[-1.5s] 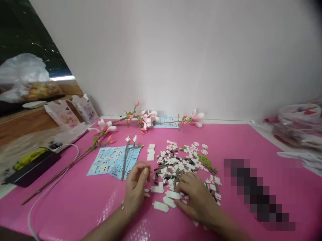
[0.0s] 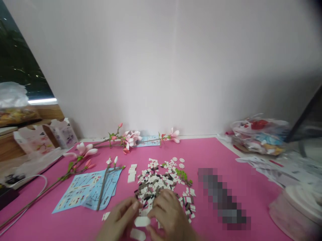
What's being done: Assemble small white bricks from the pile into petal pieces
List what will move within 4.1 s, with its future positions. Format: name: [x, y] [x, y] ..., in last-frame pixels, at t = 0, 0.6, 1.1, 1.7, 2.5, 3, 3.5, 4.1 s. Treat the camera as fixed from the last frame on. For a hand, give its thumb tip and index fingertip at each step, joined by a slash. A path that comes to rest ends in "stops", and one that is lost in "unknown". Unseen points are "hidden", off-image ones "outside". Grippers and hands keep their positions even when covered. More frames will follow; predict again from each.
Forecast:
long white pointed petal piece: [142, 221] [146, 202] [149, 200] [152, 199] [143, 192] [153, 223] [157, 237] [153, 234]
left hand: [140, 202]/[139, 213] [151, 193]/[153, 193] [142, 210]/[153, 190] [140, 210]/[157, 188] [144, 200]/[147, 185] [160, 231]/[162, 234] [160, 240]/outside [152, 213]/[154, 220]
right hand: [150, 219]/[150, 218] [177, 182]/[175, 187] [180, 191]/[173, 192] [175, 192]/[175, 197] [179, 189]/[174, 190] [178, 189]/[176, 193] [178, 194]/[176, 200] [175, 200]/[169, 210]

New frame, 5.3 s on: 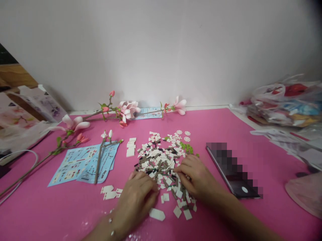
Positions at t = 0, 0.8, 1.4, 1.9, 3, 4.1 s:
small white brick: hidden hidden [155, 184] [156, 183] [161, 188] [163, 194]
small white plate: hidden hidden hidden hidden [172, 177] [167, 194]
left hand: [156, 188]/[157, 196] [157, 193]/[162, 192] [155, 185]/[155, 182] [156, 185]/[158, 178] [162, 190]/[166, 185] [166, 195]/[169, 192]
right hand: [180, 171]/[176, 176] [186, 169]/[186, 173] [191, 187]/[186, 194] [183, 187]/[178, 190] [178, 179]/[172, 179] [168, 193]/[169, 195]

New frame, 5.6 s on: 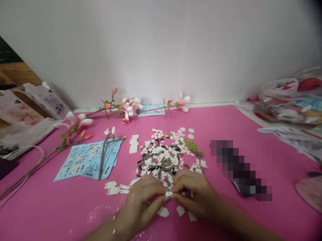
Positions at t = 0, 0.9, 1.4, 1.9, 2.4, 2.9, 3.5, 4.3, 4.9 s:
small white brick: [169, 194] [153, 175] [149, 168] [149, 167] [150, 168] [154, 170] [161, 176] [168, 184] [167, 186]
tiny white clip piece: hidden hidden hidden hidden hidden hidden [181, 177] [171, 187] [171, 188]
left hand: [166, 197]/[173, 197] [152, 175]/[152, 181] [149, 169]/[149, 169] [148, 169]/[148, 169] [149, 169]/[149, 172] [153, 171]/[153, 176] [162, 178]/[162, 178] [169, 188]/[168, 186] [170, 188]/[168, 190]
right hand: [172, 192]/[174, 198] [186, 178]/[182, 182] [196, 181]/[195, 188] [197, 180]/[198, 189] [198, 190]/[188, 193] [190, 189]/[187, 186] [186, 176]/[183, 182] [174, 185]/[172, 187] [171, 190]/[172, 189]

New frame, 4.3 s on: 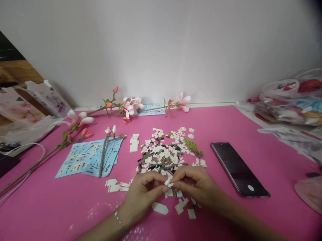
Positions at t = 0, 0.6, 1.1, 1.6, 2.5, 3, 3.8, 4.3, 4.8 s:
small white brick: [168, 182] [167, 184] [165, 179] [167, 181] [168, 188] [170, 190] [169, 188] [149, 164] [152, 163]
tiny white clip piece: [171, 185] [171, 186] [175, 180] [172, 185] [170, 188] [171, 192] [171, 189] hidden hidden
left hand: [169, 186]/[168, 185] [170, 186]/[168, 188] [167, 182]/[166, 182] [169, 185]/[166, 186] [171, 190]/[167, 191] [172, 192]/[167, 194] [169, 188]/[168, 190] [149, 164]/[148, 167] [151, 163]/[153, 162]
right hand: [174, 183]/[172, 185] [171, 188]/[172, 187] [176, 180]/[175, 181] [173, 184]/[172, 183] [170, 189]/[175, 192] [172, 195]/[170, 187] [175, 190]/[170, 194] [168, 199]/[164, 202] [164, 205]/[168, 205]

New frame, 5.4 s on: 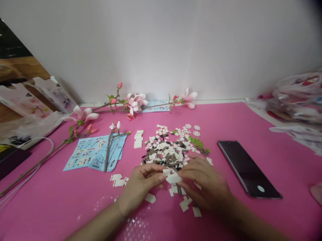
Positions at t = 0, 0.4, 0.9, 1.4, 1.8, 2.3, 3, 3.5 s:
long white pointed petal piece: [174, 179] [173, 180] [171, 181] [172, 184] [173, 184] [171, 189] [169, 193] [172, 192]
small white brick: [167, 172] [168, 177] [167, 181] [167, 185] [169, 184] [169, 190] stops
left hand: [168, 175]/[168, 171] [173, 184]/[169, 177] [170, 182]/[170, 181] [172, 187]/[173, 184] [171, 189]/[173, 180] [170, 194]/[175, 188] [173, 195]/[173, 196] [175, 196]/[175, 190]
right hand: [182, 179]/[180, 179] [182, 179]/[179, 179] [181, 181]/[180, 185] [180, 185]/[180, 188] [179, 185]/[177, 185] [178, 190]/[176, 192] [178, 196]/[175, 201] [178, 193]/[177, 199]

